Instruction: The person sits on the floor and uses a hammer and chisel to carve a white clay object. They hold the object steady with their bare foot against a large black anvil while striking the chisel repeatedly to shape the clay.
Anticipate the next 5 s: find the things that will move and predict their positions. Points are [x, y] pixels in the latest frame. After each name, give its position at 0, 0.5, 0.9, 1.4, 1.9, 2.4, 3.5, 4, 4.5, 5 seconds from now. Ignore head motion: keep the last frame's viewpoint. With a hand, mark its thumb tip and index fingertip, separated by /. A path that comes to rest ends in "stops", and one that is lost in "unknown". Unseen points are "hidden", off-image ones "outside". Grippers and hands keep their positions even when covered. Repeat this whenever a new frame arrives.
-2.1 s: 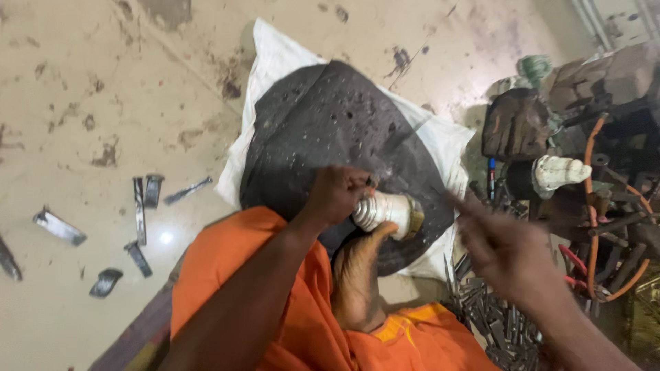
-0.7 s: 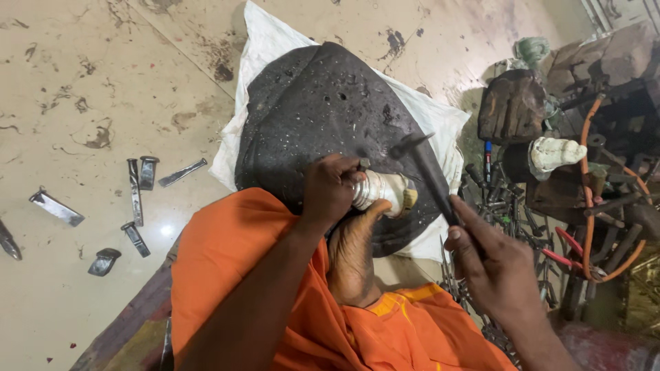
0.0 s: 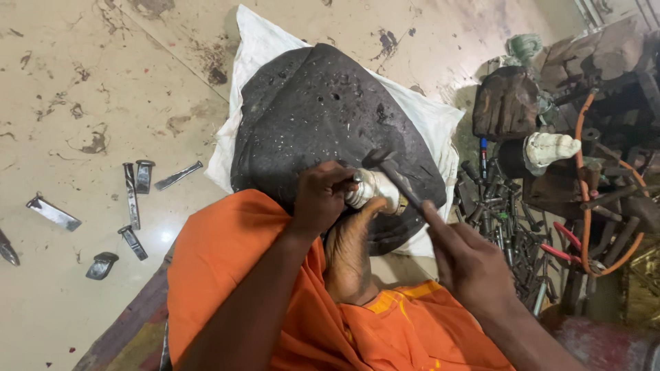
dark-handled hammer: [410, 196] [403, 213] [454, 191] [414, 194] [478, 196] [431, 176] [406, 161] [395, 148] [438, 161] [457, 160]
small steel chisel: [352, 180] [351, 187] [340, 163] [354, 170] [329, 151] [340, 162] [333, 162] [336, 170] [346, 150] [356, 153]
left hand: [354, 181]/[358, 170] [345, 192]/[361, 179] [348, 161]/[346, 160] [357, 174]/[357, 164] [339, 155]/[334, 152] [350, 161]/[344, 158] [347, 161]/[336, 153] [345, 171]/[337, 171] [355, 154]/[350, 150] [365, 160]/[351, 160]
right hand: [434, 246]/[429, 208] [428, 259]/[422, 226] [464, 231]/[474, 202] [435, 239]/[425, 202] [452, 223]/[455, 212] [395, 175]/[415, 174] [385, 152]/[393, 155] [375, 146]/[390, 140] [423, 170]/[426, 162] [460, 166]/[459, 144]

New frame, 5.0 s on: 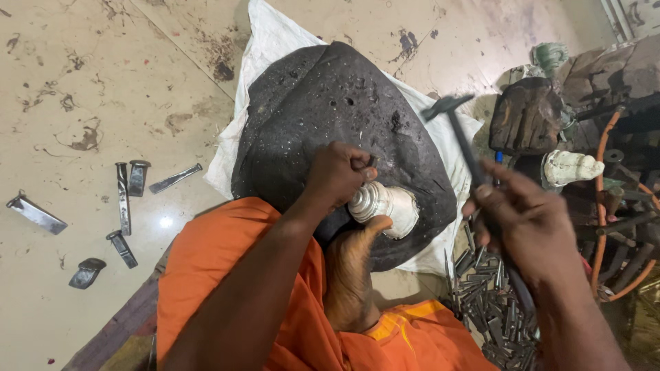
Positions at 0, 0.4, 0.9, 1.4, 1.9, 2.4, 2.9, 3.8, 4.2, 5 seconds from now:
dark-handled hammer: [481, 185] [492, 171] [499, 188] [464, 205] [454, 228] [442, 249] [432, 266] [426, 286] stops
small steel chisel: [368, 165] [371, 167] [378, 171] [380, 176] [381, 188] [382, 198] [382, 206] [324, 175] [324, 183] [325, 199]
white carved tiered object: [384, 207] [384, 207] [384, 207] [384, 207] [384, 207] [384, 207] [384, 207] [371, 203] [376, 193] outside
left hand: [377, 174]/[362, 172] [379, 174]/[377, 159] [380, 177]/[379, 163] [381, 186]/[380, 172] [380, 192]/[382, 181] [375, 204]/[385, 191] [372, 210]/[382, 200] [333, 190]/[323, 167] [342, 194]/[352, 172] outside
right hand: [483, 194]/[483, 167] [495, 192]/[496, 158] [502, 213]/[512, 178] [474, 246]/[480, 211] [459, 267]/[470, 235] [444, 284]/[458, 258] [434, 290]/[450, 269] [388, 243]/[395, 186] [385, 223]/[390, 170] outside

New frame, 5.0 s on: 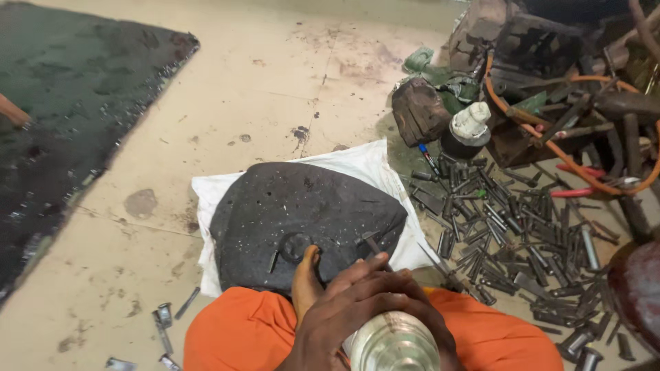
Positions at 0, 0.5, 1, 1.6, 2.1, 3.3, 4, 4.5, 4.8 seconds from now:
white carved tiered object: [393, 346] outside outside [349, 347] [304, 293] [295, 281] [299, 286] [300, 295] [300, 295]
left hand: [365, 333]/[405, 301] [399, 369]/[403, 327] [398, 370]/[373, 315] outside/[353, 321] [318, 290]/[306, 277] [315, 282]/[279, 281] [312, 296]/[278, 289] [266, 262]/[260, 252] [270, 257]/[269, 250]
right hand: [361, 360]/[337, 306] outside/[448, 356] outside outside outside/[324, 349] [340, 322]/[356, 312] [335, 319]/[359, 310] [389, 279]/[395, 263] [395, 278]/[398, 264]

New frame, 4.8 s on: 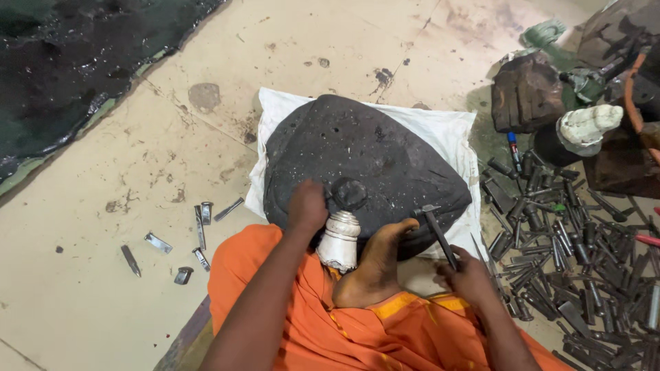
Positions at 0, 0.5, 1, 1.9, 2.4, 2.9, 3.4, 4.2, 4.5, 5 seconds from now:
dark-handled hammer: [448, 250] [425, 238] [380, 237] [394, 241] [395, 254] [400, 260] [404, 260] [411, 261] [407, 266] [429, 264]
small steel chisel: [327, 202] [334, 208] [335, 210] [344, 213] [345, 214] [346, 216] [349, 215] [361, 217] [356, 219] [302, 223]
left hand: [325, 195]/[326, 187] [334, 212]/[337, 203] [334, 212]/[341, 204] [346, 212]/[350, 204] [353, 217]/[352, 206] [350, 217]/[355, 208] [345, 217]/[356, 208] [365, 220]/[370, 212] [365, 220]/[368, 214] [310, 201]/[307, 209]
right hand: [441, 260]/[447, 248] [430, 264]/[434, 240] [403, 279]/[395, 240] [406, 280]/[410, 251] [402, 292]/[409, 265] [403, 295]/[414, 270] [404, 298]/[413, 282] [410, 302]/[426, 274] [408, 302]/[420, 272] [426, 269]/[426, 252]

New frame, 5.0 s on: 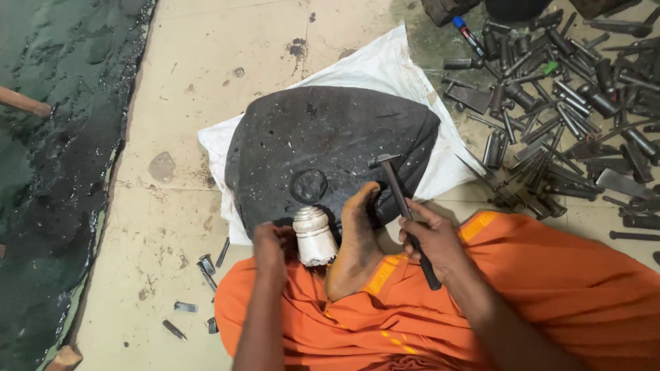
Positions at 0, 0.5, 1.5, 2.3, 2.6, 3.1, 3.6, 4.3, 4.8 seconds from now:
dark-handled hammer: [406, 216] [406, 215] [398, 223] [398, 223] [398, 223] [398, 223] [398, 223] [405, 214] [310, 227]
small steel chisel: [280, 235] [282, 237] outside [289, 370] [272, 263] [276, 216] [275, 219] [282, 228] [282, 232]
white carved tiered object: [313, 236] [311, 238] [376, 336] [351, 307] [325, 258] [321, 227] [320, 237] stops
left hand: [270, 215]/[276, 222] [326, 229]/[287, 235] outside [375, 364]/[287, 322] [324, 261]/[281, 258] [323, 220]/[287, 215] [323, 229]/[282, 218] [290, 228]/[284, 222] [293, 229]/[286, 225]
right hand: [402, 225]/[402, 204] [407, 221]/[402, 214] [398, 326]/[384, 270] [383, 309]/[361, 279] [361, 268]/[356, 250] [373, 277]/[367, 259] [367, 277]/[360, 261] [393, 207]/[390, 208] [342, 246]/[310, 218]

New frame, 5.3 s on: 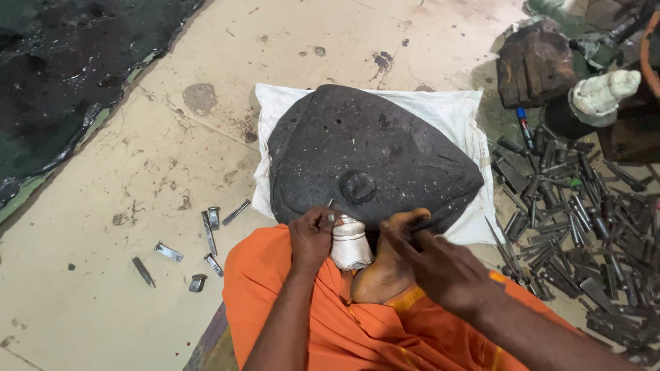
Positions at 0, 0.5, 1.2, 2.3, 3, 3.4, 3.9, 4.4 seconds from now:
dark-handled hammer: [379, 229] [381, 241] [396, 249] [426, 249] [423, 237] [369, 226] [372, 239] [424, 255]
small steel chisel: [329, 217] [327, 220] [340, 218] [355, 216] [307, 206] [323, 245] [327, 228] [328, 207]
left hand: [335, 217]/[334, 214] [337, 217]/[339, 210] [340, 216]/[345, 208] [347, 218]/[355, 207] [318, 199]/[317, 199] [333, 242]/[331, 243] [328, 222]/[326, 218] [338, 211]/[334, 202]
right hand: [430, 268]/[391, 229] [417, 272]/[395, 241] [419, 275]/[411, 249] [435, 266]/[440, 246] [409, 262]/[405, 252] [353, 235]/[368, 225] [355, 250]/[367, 240] [415, 274]/[415, 264]

